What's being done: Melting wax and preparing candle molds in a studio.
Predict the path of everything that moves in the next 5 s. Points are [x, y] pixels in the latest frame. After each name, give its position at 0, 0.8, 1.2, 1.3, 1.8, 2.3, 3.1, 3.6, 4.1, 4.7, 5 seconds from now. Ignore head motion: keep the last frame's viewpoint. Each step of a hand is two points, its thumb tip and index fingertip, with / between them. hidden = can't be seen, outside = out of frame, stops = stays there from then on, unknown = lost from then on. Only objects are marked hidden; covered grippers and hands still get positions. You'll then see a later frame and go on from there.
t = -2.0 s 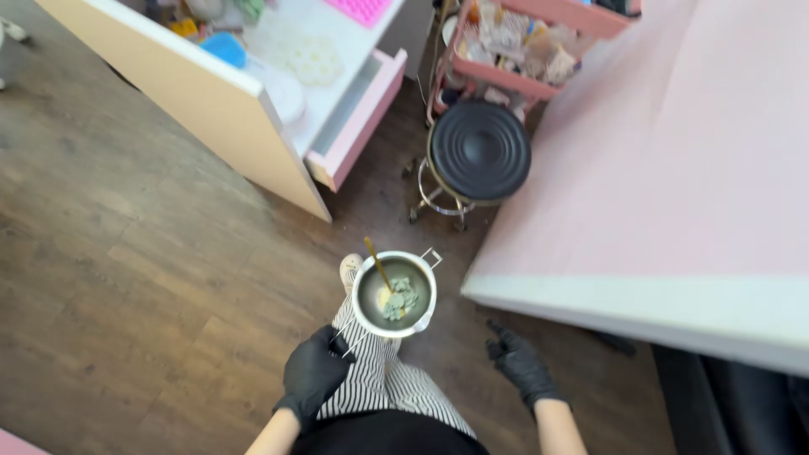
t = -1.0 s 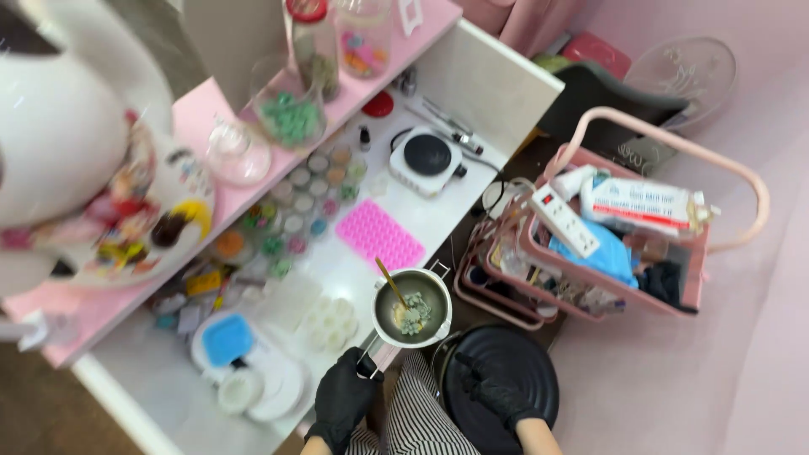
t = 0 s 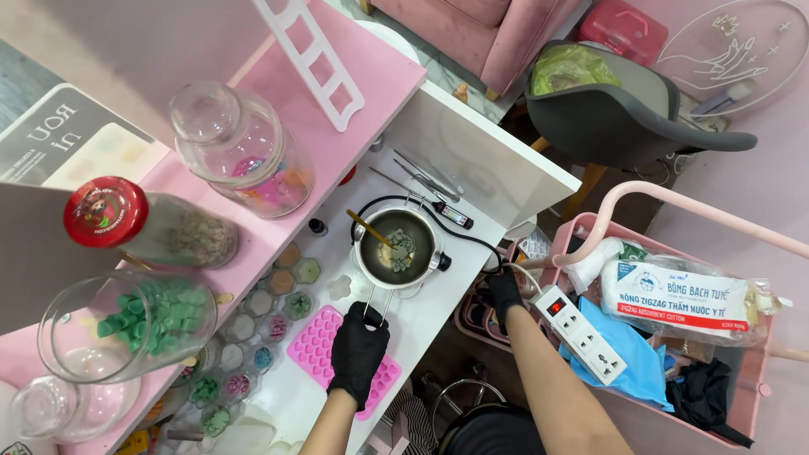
black power plug with cord: [498, 267] [489, 279] [479, 292] [479, 296] [522, 300] [573, 293] [586, 305] [576, 309] [580, 307] [598, 308] [598, 308]
white power strip: [580, 335] [580, 335] [580, 335] [580, 335] [580, 335] [573, 312] [558, 312] [555, 319] [569, 312] [603, 311] [603, 311]
left hand: [385, 329]/[377, 321] [454, 376]/[449, 323] [479, 337]/[478, 316] [488, 322]/[470, 291] [519, 282]/[528, 286] [577, 288]/[587, 281] [541, 282]/[552, 277] [542, 301]/[559, 292] [520, 342]/[536, 302] [376, 404]/[375, 380] [350, 399]/[348, 376]
right hand: [482, 276]/[494, 261] [481, 291]/[478, 293] [480, 295]/[474, 297] [484, 296]/[476, 293] [542, 317]/[534, 306] [574, 311]/[579, 305] [584, 309]/[583, 297] [578, 319]/[574, 306] [582, 306]/[591, 296] [446, 276]/[450, 250] [446, 256]/[446, 245]

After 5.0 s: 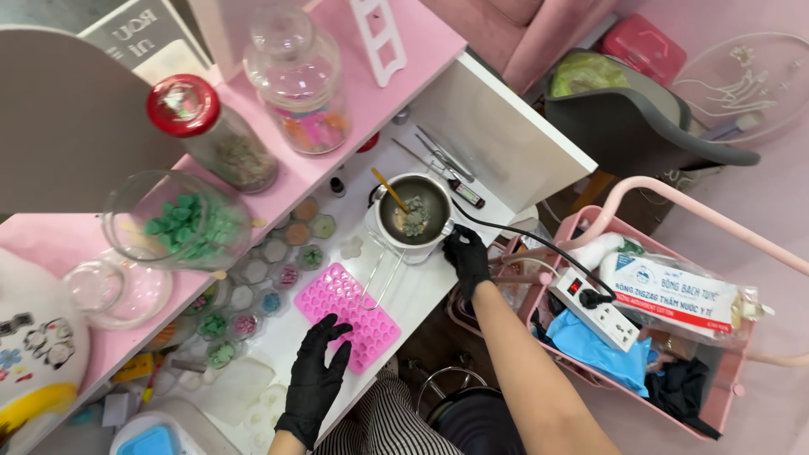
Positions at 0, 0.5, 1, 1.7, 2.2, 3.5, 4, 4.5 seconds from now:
digital probe thermometer: [466, 193] [466, 193] [466, 193] [462, 197] [467, 216] stops
left hand: [349, 348]/[349, 328] [335, 345]/[334, 326] [335, 350]/[334, 330] [326, 371]/[324, 350] [329, 371]/[329, 351] [335, 332]/[328, 312] [340, 338]/[339, 324] [358, 349]/[354, 338]
right hand: [451, 236]/[452, 226] [458, 233]/[451, 232] [463, 234]/[454, 241] [499, 200]/[486, 191] [486, 225]/[472, 224] unknown

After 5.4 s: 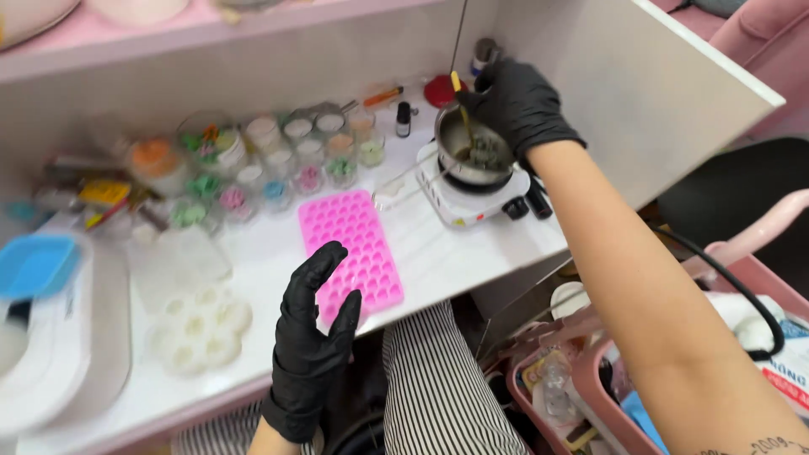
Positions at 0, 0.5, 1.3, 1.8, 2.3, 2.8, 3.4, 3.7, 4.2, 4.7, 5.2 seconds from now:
steel melting pot with wire handle: [475, 149] [483, 148] [488, 148] [494, 147] [497, 149] [500, 147] [489, 142] stops
long gold spoon: [464, 111] [464, 127] [503, 129] [522, 120] [523, 126] [544, 113] [524, 131] [531, 133] [512, 133] stops
left hand: [361, 297]/[339, 253] [435, 208]/[425, 166] [437, 218]/[438, 170] [436, 205]/[438, 162] [437, 200]/[440, 158] [440, 200]/[440, 156] [437, 190]/[433, 152] [337, 193]/[333, 163] [276, 203]/[278, 185] [284, 211]/[286, 195] [284, 222]/[288, 203]
right hand: [464, 96]/[483, 84] [458, 120]/[464, 113] [515, 134]/[506, 125] [548, 131]/[534, 118] [549, 129]/[532, 117] [574, 106]/[558, 101] [556, 106]/[543, 112] [567, 104]/[553, 113] [596, 125]/[601, 98] [542, 206]/[544, 189] [551, 202]/[554, 188]

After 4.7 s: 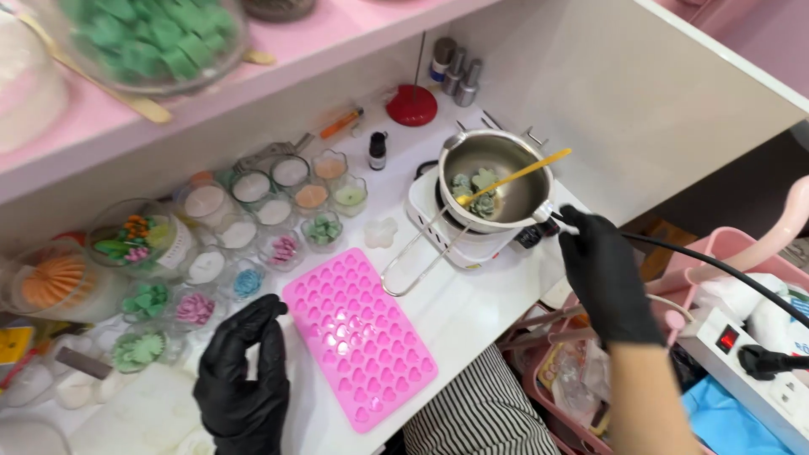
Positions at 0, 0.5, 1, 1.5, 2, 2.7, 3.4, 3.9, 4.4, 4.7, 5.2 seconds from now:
blue plastic packet: [731, 423] [731, 423] [731, 423] [731, 423] [731, 423] [808, 449] outside outside outside outside outside
digital probe thermometer: [550, 226] [554, 217] [560, 206] [556, 197] stops
left hand: [270, 324]/[269, 305] [271, 330]/[272, 308] [272, 328]/[270, 306] [269, 329]/[273, 312] [475, 417]/[490, 398] [649, 447]/[667, 423] [620, 421]/[639, 400] outside [684, 432]/[718, 419] [686, 434]/[723, 426] [685, 440]/[710, 430]
right hand: [564, 237]/[562, 215] [559, 214]/[558, 198] [570, 216]/[586, 203] [577, 258]/[580, 243] outside outside outside outside outside outside outside

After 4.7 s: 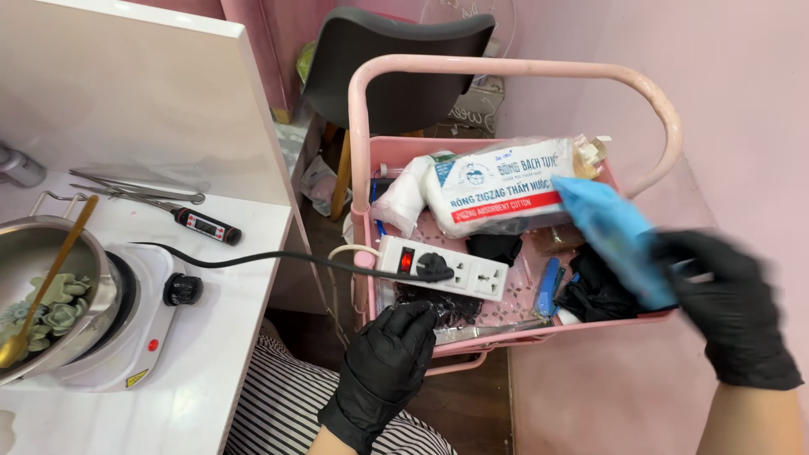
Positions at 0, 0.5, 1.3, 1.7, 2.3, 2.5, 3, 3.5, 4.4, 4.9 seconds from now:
bag of cotton wool: [506, 186] [507, 175] [606, 163] [502, 246] [485, 276] [485, 277] [534, 278] [498, 294] [491, 316] [492, 306]
left hand: [426, 339]/[439, 312] [433, 342]/[441, 318] [435, 332]/[418, 298] [514, 331]/[493, 294] [423, 378]/[433, 345] [442, 371]/[454, 343] [497, 354]/[493, 338] [476, 355]/[452, 333] [456, 379]/[433, 335] [467, 366]/[451, 335]
right hand: [667, 266]/[659, 239] [517, 210]/[504, 196] [663, 126]/[647, 102] [615, 175]/[570, 182] [474, 369]/[476, 317] [484, 355]/[488, 314] [609, 299]/[586, 269] [508, 370]/[501, 348] [581, 368]/[562, 337] [542, 301]/[517, 268]

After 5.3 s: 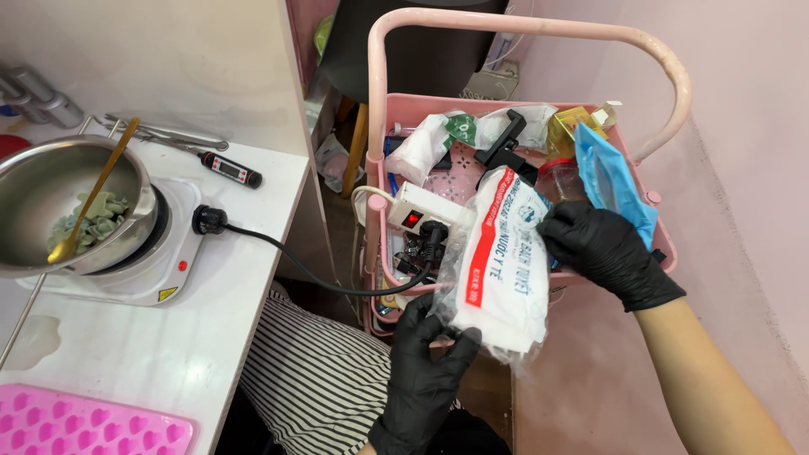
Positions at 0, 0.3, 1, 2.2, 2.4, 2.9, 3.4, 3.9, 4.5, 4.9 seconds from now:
left hand: [474, 337]/[466, 312] [445, 362]/[433, 329] [447, 364]/[453, 346] [459, 340]/[462, 332] [455, 338]/[459, 334] [463, 362]/[463, 350] [464, 362]/[461, 354] [460, 359]/[462, 347] [452, 358]/[454, 350] [456, 352]/[451, 346]
right hand: [554, 247]/[543, 234] [556, 242]/[554, 223] [490, 349]/[480, 335] [485, 343]/[494, 334] [492, 338]/[486, 323] [487, 340]/[486, 330] [491, 334]/[480, 311] [477, 381]/[495, 350] [500, 342]/[495, 332] [511, 411]/[482, 342]

